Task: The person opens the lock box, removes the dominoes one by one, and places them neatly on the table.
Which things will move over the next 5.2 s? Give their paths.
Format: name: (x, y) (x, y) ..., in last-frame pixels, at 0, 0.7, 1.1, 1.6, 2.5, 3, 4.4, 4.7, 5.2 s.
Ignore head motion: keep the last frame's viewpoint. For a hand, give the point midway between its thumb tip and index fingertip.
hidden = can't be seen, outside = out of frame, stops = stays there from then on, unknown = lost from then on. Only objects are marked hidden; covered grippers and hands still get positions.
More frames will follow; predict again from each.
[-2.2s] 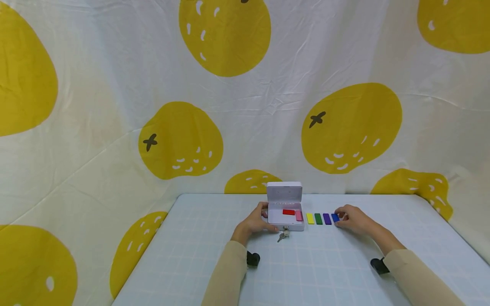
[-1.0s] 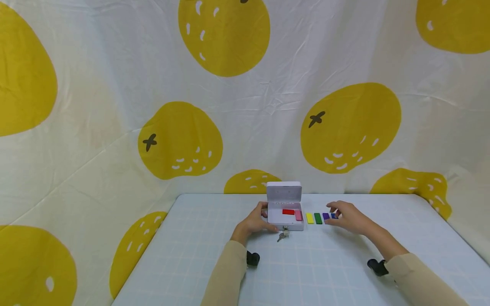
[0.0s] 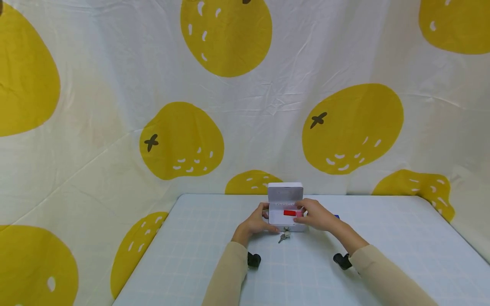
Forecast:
red domino: (289, 212) (288, 213) (288, 213) (285, 216) (281, 216) (280, 215) (297, 210) (302, 211) (315, 213)
right hand: (294, 216) (284, 216) (285, 217) (284, 219) (279, 220) (278, 219) (295, 215) (301, 217) (315, 218)

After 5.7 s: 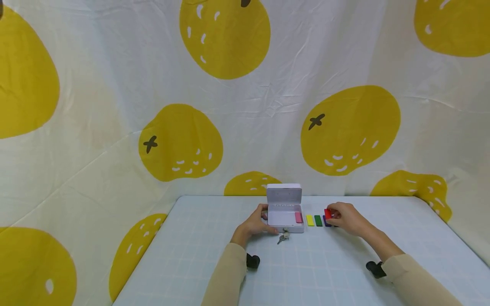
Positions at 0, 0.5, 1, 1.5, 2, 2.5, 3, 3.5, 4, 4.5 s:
red domino: (328, 214) (340, 217) (345, 219) stops
right hand: (327, 219) (341, 221) (345, 223) (345, 223) (345, 222) (345, 222) (329, 220) (309, 219) (297, 218) (295, 221)

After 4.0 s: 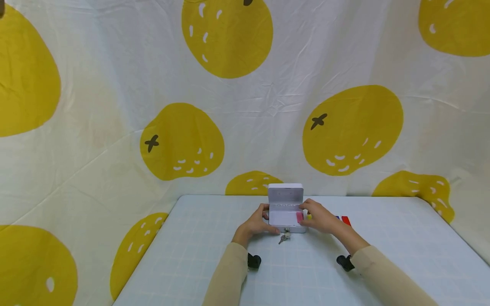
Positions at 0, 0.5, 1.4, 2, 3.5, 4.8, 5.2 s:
pink domino: (299, 217) (299, 217) (297, 217) (295, 218) (294, 215) (319, 215) (324, 216)
right hand: (298, 218) (297, 221) (293, 222) (293, 222) (292, 219) (318, 219) (324, 220)

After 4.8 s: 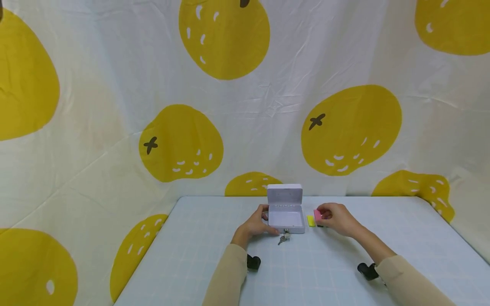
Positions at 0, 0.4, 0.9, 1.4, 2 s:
pink domino: (318, 215) (324, 216) (334, 216) (345, 215) (356, 220)
right hand: (317, 219) (323, 220) (335, 220) (347, 220) (357, 223)

